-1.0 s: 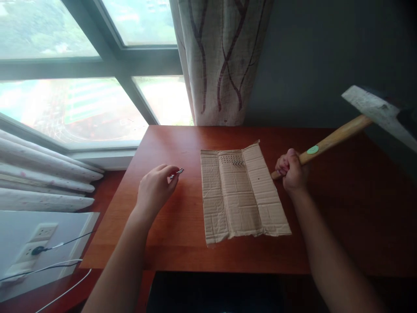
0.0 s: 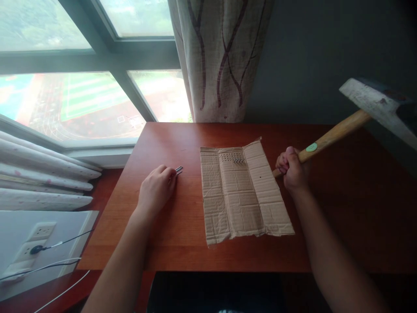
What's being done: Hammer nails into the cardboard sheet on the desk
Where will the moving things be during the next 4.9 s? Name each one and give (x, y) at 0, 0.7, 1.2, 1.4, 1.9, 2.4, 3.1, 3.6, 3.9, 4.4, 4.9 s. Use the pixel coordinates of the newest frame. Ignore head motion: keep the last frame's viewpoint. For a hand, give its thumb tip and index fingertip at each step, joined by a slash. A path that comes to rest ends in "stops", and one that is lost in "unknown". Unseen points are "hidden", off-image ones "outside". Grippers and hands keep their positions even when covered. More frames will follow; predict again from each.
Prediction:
hammer with wooden handle: (348, 125) (346, 126) (344, 125) (349, 126) (355, 123) (347, 124) (348, 124) (349, 123) (346, 123) (294, 113) (285, 131)
small metal nail: hidden (180, 176) (190, 179) (191, 180) (187, 173) (234, 154) stops
left hand: (176, 175)/(174, 178) (180, 178)/(182, 178) (186, 182)/(190, 181) (185, 185)/(192, 181) (184, 178)/(186, 178) (233, 156)/(232, 156) (230, 158)/(229, 158) stops

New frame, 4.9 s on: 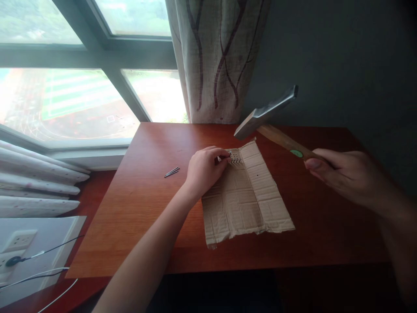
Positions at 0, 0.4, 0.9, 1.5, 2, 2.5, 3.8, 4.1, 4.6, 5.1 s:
hammer with wooden handle: (280, 132) (273, 146) (265, 151) (267, 151) (270, 148) (269, 154) (263, 158) (266, 157) (265, 158) (309, 119)
left hand: (228, 159)/(229, 160) (227, 160)/(230, 160) (227, 160)/(230, 160) (228, 160)/(229, 161) (227, 161)/(229, 163) (228, 172)/(227, 163) (231, 180)/(228, 169) (231, 180)/(228, 169) (231, 180)/(228, 169) (220, 167)/(221, 160)

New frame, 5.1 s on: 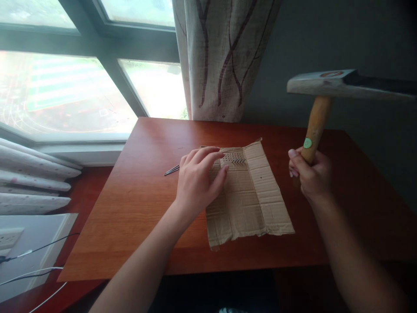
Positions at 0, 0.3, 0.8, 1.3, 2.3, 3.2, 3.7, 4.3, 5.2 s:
hammer with wooden handle: (317, 120) (341, 113) (344, 128) (345, 125) (348, 123) (341, 125) stops
small metal nail: hidden hidden hidden hidden (176, 171) (175, 175) (176, 176) (186, 178) (232, 155)
left hand: (225, 166)/(226, 159) (209, 155)/(211, 151) (193, 151)/(194, 146) (172, 173)/(171, 174) (172, 174)/(170, 177) (170, 183)/(169, 185) (171, 178)/(172, 181) (187, 180)/(186, 182) (234, 157)/(232, 156)
right hand: (294, 150)/(300, 162) (292, 139)/(289, 158) (292, 145)/(291, 162) stops

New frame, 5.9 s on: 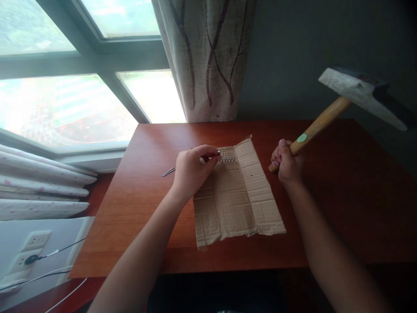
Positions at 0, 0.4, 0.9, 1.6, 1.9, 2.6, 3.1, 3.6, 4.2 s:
hammer with wooden handle: (330, 114) (333, 113) (331, 114) (329, 114) (328, 115) (326, 114) (276, 132) (260, 147) (261, 148)
right hand: (282, 140)/(283, 157) (283, 140)/(284, 157) (283, 140)/(283, 158) (282, 140)/(283, 158) (281, 141)/(283, 159) (280, 140)/(283, 157) (293, 159)/(305, 171) (289, 167)/(310, 176) (286, 168)/(309, 178)

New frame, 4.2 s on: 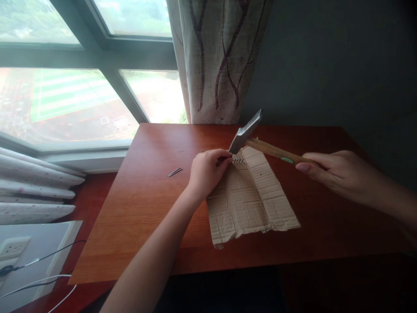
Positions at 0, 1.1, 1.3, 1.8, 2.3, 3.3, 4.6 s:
left hand: (229, 161)/(231, 159) (233, 179)/(232, 176) stops

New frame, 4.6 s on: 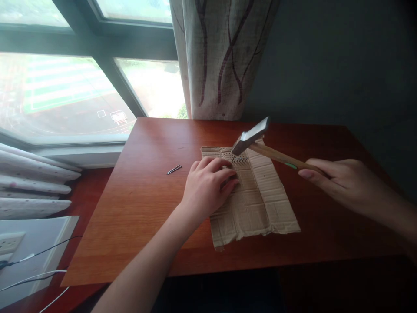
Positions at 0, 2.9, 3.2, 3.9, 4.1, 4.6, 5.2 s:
hammer with wooden handle: (272, 154) hidden (318, 123) (340, 128) (342, 131) (354, 126) (347, 127)
left hand: (236, 179)/(235, 176) (236, 180)/(236, 175) (235, 178)/(236, 176) (211, 159)/(215, 158) (190, 154)/(191, 152) (172, 176)/(172, 173) (176, 171)/(176, 172)

